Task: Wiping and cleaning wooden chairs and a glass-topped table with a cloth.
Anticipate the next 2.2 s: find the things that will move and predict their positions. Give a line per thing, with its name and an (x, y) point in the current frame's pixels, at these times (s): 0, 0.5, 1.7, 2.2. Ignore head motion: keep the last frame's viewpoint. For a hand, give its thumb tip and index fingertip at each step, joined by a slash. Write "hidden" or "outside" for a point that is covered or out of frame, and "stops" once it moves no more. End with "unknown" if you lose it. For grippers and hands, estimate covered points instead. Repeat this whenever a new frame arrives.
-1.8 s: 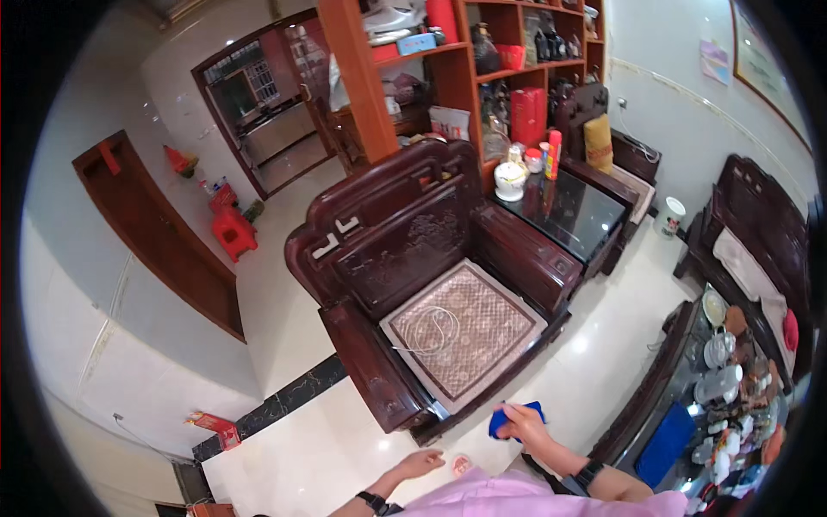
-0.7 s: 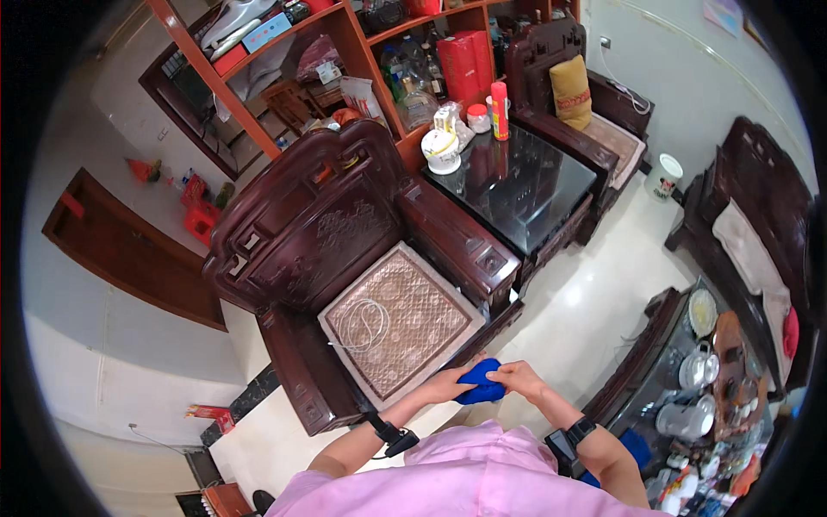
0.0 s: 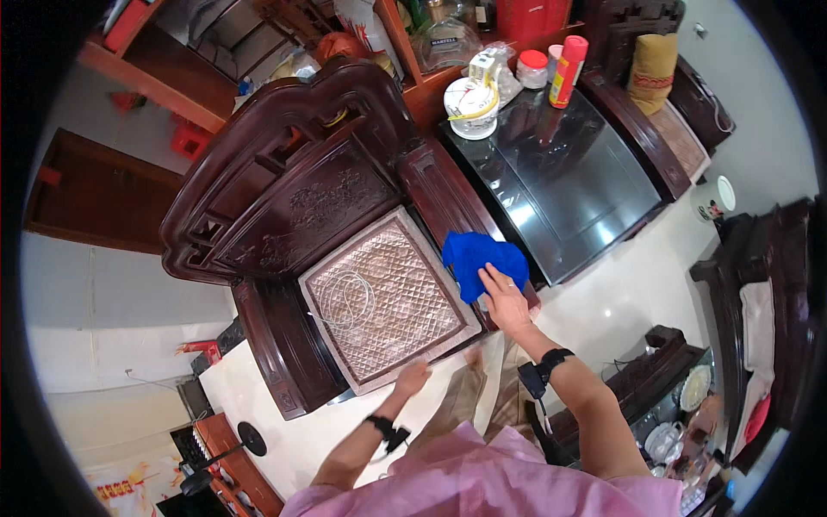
blue cleaning cloth: (483, 264) (461, 224) (424, 178) (449, 187)
left hand: (431, 373)/(427, 370) (404, 300)/(392, 274) (269, 97)/(264, 89) (284, 92)/(269, 88)
right hand: (485, 298)/(485, 272) (462, 249)/(459, 230) (406, 183)/(407, 175) (440, 195)/(440, 186)

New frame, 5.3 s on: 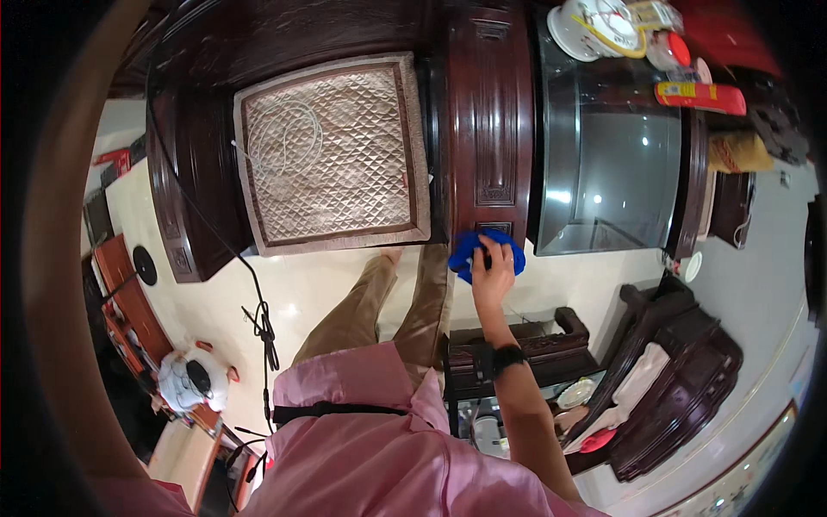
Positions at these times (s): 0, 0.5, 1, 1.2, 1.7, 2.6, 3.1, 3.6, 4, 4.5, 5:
blue cleaning cloth: (486, 257) (478, 252) (487, 205) (494, 168) (507, 43) (496, 35) (495, 27) (482, 40) (430, 2) (458, 42) (463, 43)
right hand: (476, 251)/(478, 238) (475, 247)/(485, 240) (474, 193)/(481, 182) (483, 152)/(487, 143) (507, 34)/(516, 33) (493, 35)/(498, 23) (488, 28)/(499, 21) (459, 20)/(469, 23) outside (484, 21)/(478, 24) (428, 38)/(441, 19)

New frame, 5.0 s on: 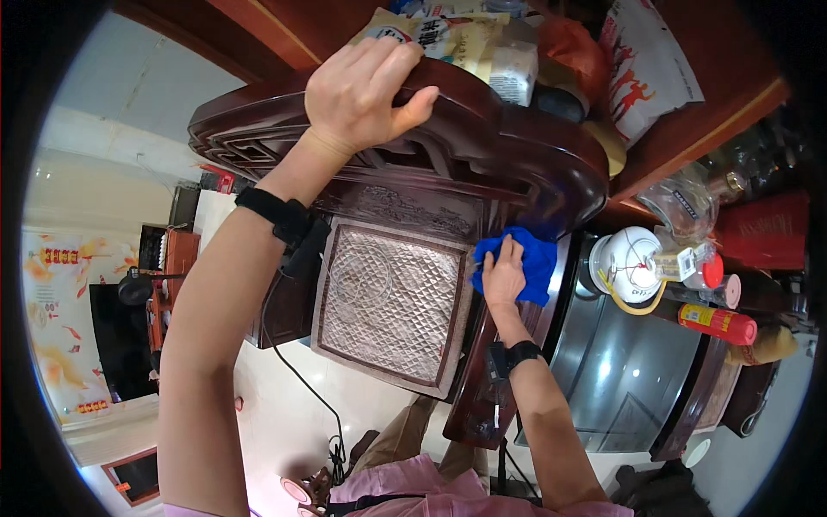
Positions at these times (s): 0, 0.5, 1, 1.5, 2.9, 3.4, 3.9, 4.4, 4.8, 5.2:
blue cleaning cloth: (518, 264) (519, 274) (524, 268) (522, 272) (526, 305) (538, 282) (498, 379) (532, 292) (478, 424) (461, 451)
left hand: (436, 83)/(415, 54) (438, 83)/(417, 56) (445, 83)/(420, 51) (441, 86)/(424, 57) (429, 85)/(411, 57) (447, 83)/(424, 58) (434, 82)/(419, 52) (432, 64)/(420, 44) (446, 61)/(420, 43) (477, 313)/(488, 280)
right hand: (491, 253)/(507, 236) (522, 259)/(534, 250) (512, 249)/(512, 233) (510, 276)/(521, 251) (528, 303)/(543, 288) (521, 280)/(527, 252) (488, 366)/(498, 362) (518, 278)/(531, 270) (458, 435)/(465, 426) (461, 459)/(467, 457)

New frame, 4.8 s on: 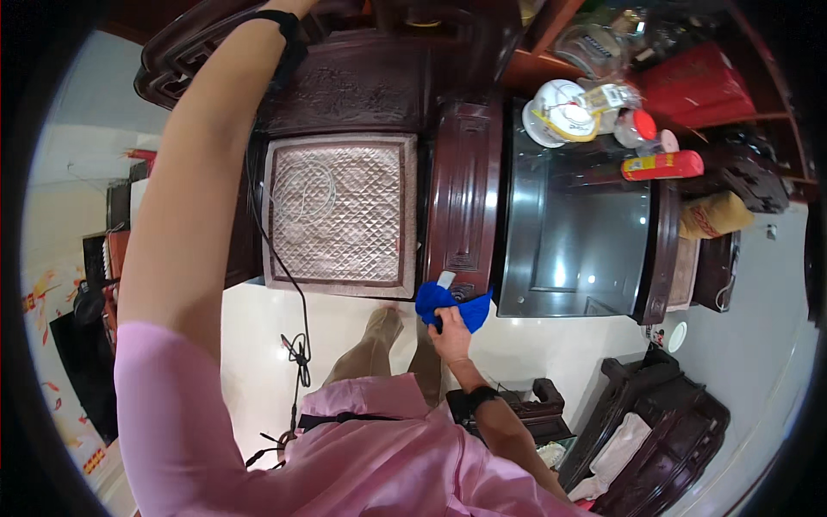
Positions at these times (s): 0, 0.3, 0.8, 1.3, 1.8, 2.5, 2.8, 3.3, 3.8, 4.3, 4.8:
blue cleaning cloth: (452, 306) (444, 336) (387, 368) (422, 369) (495, 400) (552, 249) (551, 247) (601, 218) (563, 255) (609, 233) (612, 228)
left hand: outside (429, 122)/(433, 87) (383, 362)/(385, 355) (396, 371)/(391, 362) (472, 402)/(469, 386) (548, 287)/(541, 255) (564, 242)/(551, 209) (618, 221)/(608, 190) (558, 248)/(556, 216) (624, 233)/(626, 203) (621, 236)/(623, 207)
right hand: (435, 324)/(440, 311) (447, 346)/(452, 343) (396, 393)/(399, 384) (437, 393)/(451, 375) (524, 399)/(523, 396) (595, 327)/(601, 315) (661, 281)/(670, 274) (657, 270)/(667, 264) stops

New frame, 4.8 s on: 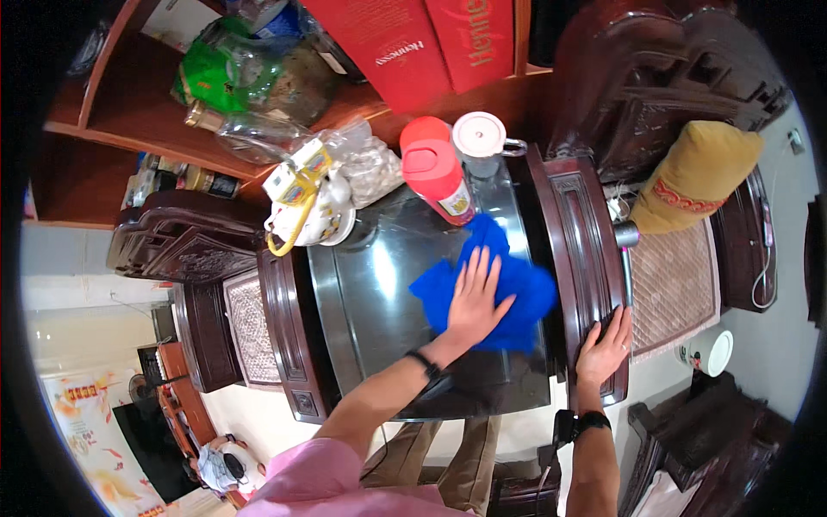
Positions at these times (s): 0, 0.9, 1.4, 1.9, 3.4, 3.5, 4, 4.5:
blue cleaning cloth: (487, 291) (372, 400) (476, 362) (361, 335) (581, 253) (578, 251) (560, 191) (602, 381)
left hand: (508, 297)/(491, 256) (393, 408)/(366, 380) (498, 380)/(498, 336) (384, 339)/(359, 317) (485, 292)/(466, 260) (486, 292)/(468, 261) (493, 290)/(473, 258) (510, 291)/(486, 260)
right hand: (600, 323)/(621, 305) (606, 314)/(624, 299) (608, 313)/(625, 297) (600, 315)/(620, 299) (579, 312)/(606, 291) (555, 280)/(579, 252) (539, 189)/(543, 167) (589, 395)/(594, 375)

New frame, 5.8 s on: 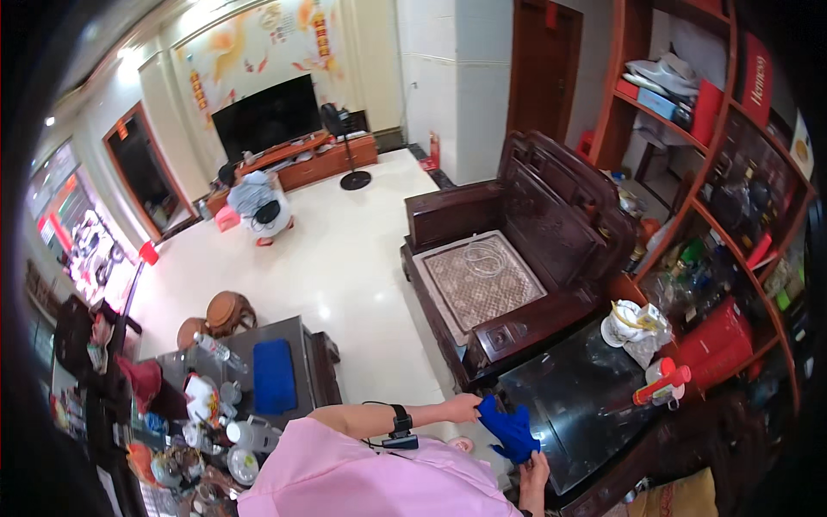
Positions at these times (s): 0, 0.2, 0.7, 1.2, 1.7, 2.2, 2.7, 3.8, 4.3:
blue cleaning cloth: (509, 430) (486, 449) (483, 471) (502, 431) (455, 458) (446, 462) (461, 468) (477, 475) (457, 474)
left hand: (479, 418)/(481, 415) (461, 433)/(461, 428) (449, 446)/(436, 453) (503, 427)/(515, 428) (530, 456)/(537, 457) (517, 481)/(521, 483) (517, 513)/(518, 514) outside (479, 509)/(474, 510)
right hand: (533, 451)/(530, 447) (514, 469)/(513, 463) (513, 479)/(511, 476) (472, 501)/(470, 478) unknown

